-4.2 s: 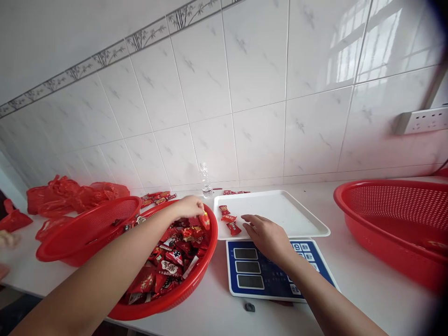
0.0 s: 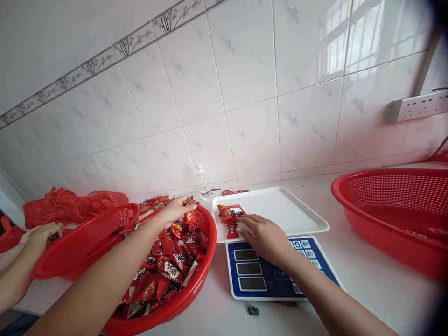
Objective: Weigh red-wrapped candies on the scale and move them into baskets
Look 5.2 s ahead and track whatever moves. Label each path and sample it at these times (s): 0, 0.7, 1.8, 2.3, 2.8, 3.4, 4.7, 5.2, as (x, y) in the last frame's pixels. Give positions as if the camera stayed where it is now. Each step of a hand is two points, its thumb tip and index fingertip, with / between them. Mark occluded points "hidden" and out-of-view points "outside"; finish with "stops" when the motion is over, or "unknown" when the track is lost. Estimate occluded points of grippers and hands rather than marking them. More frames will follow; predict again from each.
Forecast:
red-wrapped candy: (190, 203) (241, 211) hidden hidden hidden hidden hidden hidden
handful of red candies: hidden hidden (229, 220) (222, 215) (230, 196) (220, 214) (229, 213) (223, 204)
left hand: (199, 207)/(193, 207) (236, 212)/(233, 198) (246, 289)/(253, 283) (247, 290)/(255, 286) (244, 284)/(253, 288) (246, 285)/(253, 290) (246, 279)/(252, 284) (246, 280)/(253, 285)
right hand: (239, 227)/(235, 222) (249, 218)/(244, 213) (233, 225)/(225, 210) (216, 224)/(217, 213) (225, 200)/(230, 199) (213, 219)/(212, 210) (220, 223)/(222, 206) (226, 209)/(225, 207)

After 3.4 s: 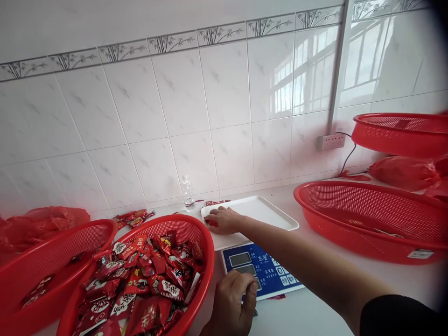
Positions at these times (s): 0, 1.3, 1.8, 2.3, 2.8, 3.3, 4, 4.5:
handful of red candies: (212, 222) (222, 220) (215, 212) (263, 189) hidden hidden hidden hidden
small red candy: hidden hidden hidden (216, 212) (216, 212) (216, 212) (224, 226) hidden
left hand: (252, 284)/(258, 288) (250, 279)/(253, 283) (250, 279)/(255, 284) (251, 280)/(255, 283) (252, 280)/(257, 284) (249, 279)/(256, 286) (251, 279)/(258, 288) (237, 312)/(244, 310)
right hand: (207, 228)/(203, 219) (215, 231)/(214, 214) (219, 217)/(216, 215) (261, 186)/(260, 186) (311, 207)/(314, 204) (239, 210)/(234, 202) (226, 225)/(219, 226) (235, 235)/(224, 228)

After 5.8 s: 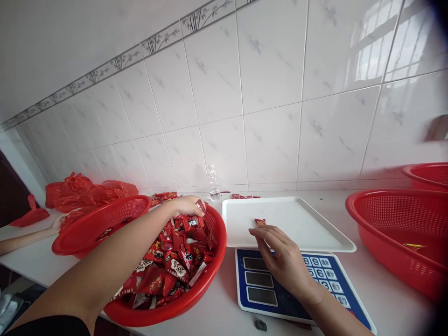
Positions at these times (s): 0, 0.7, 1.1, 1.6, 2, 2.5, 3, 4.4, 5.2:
dark red candy packet: (200, 206) (248, 227) stops
red and white candy packet: hidden hidden hidden (208, 204) (240, 220) (237, 216) stops
left hand: (203, 216)/(205, 211) (243, 222)/(247, 212) (214, 239)/(214, 232) (205, 212)/(214, 201) (245, 229)/(249, 217) (213, 231)/(212, 229) (213, 258)/(214, 247) (199, 254)/(206, 255) (218, 203)/(213, 206)
right hand: (259, 238)/(249, 233) (259, 232)/(254, 224) stops

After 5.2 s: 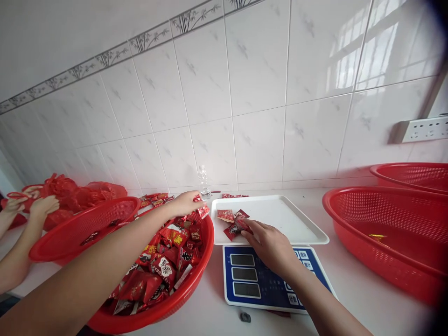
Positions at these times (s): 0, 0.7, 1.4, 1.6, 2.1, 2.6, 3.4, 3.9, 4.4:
red candy packet: (202, 207) (225, 230) (228, 224) hidden hidden hidden hidden hidden hidden
handful of red candies: hidden (240, 223) (240, 216) (240, 216) (245, 215) (245, 212) (249, 203) (257, 205) (257, 203)
left hand: (206, 203)/(202, 206) (241, 214)/(238, 214) (236, 215)/(231, 201) (251, 215)/(241, 198) (261, 222)/(250, 210) (252, 212)/(245, 209) (254, 185)/(253, 197) (251, 199)/(251, 189) (240, 188)/(248, 192)
right hand: (245, 229)/(240, 222) (250, 224)/(247, 218) (251, 228)/(246, 221) (253, 226)/(246, 222) (259, 221)/(263, 203) (259, 219)/(257, 208) (258, 209)/(263, 189) (250, 192)/(240, 193) (246, 198)/(244, 200)

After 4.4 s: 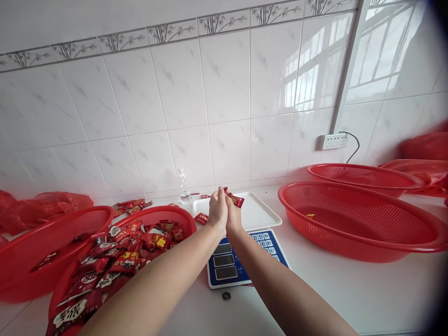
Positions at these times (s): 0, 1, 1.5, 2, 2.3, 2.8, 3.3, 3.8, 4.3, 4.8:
handful of red candies: (232, 199) (237, 200) (322, 191) hidden hidden hidden hidden hidden hidden hidden
small red candy: hidden (214, 209) (214, 209) (214, 209) (214, 209) (208, 211) (270, 184) hidden hidden hidden
left hand: (219, 187)/(225, 191) (244, 262)/(246, 237) (218, 272)/(223, 258) (216, 266)/(220, 251) (217, 266)/(219, 251) (218, 267)/(223, 254) (218, 265)/(224, 256) (220, 264)/(226, 257) (219, 264)/(227, 258) (226, 328)/(245, 322)
right hand: (224, 196)/(222, 198) (230, 191)/(228, 193) (313, 184)/(312, 186) (309, 188)/(313, 186) (222, 210)/(222, 196) (201, 216)/(206, 215) (267, 180)/(267, 185) (266, 191)/(265, 190) (201, 223)/(197, 222) (207, 226)/(206, 231)

